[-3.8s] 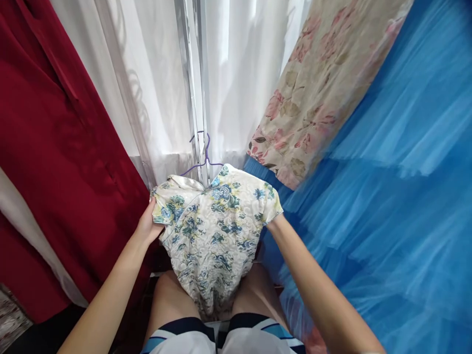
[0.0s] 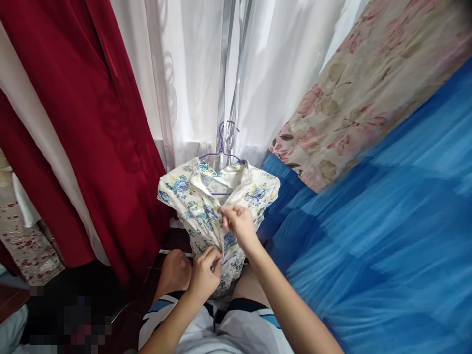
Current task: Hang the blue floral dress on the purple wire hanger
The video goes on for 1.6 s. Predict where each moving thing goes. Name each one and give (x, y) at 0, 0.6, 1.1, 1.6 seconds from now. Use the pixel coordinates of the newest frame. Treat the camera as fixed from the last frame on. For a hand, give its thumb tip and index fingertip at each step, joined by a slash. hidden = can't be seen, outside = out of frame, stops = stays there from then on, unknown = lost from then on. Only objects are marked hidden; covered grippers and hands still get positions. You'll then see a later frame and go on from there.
blue floral dress: (215, 214) (222, 221) (214, 197) (237, 254)
left hand: (218, 260)/(221, 266) (224, 181)/(227, 179) (149, 172)/(155, 179) (247, 230)/(247, 236)
right hand: (222, 206)/(224, 215) (229, 182)/(230, 190) (226, 223)/(229, 228) (233, 272)/(229, 271)

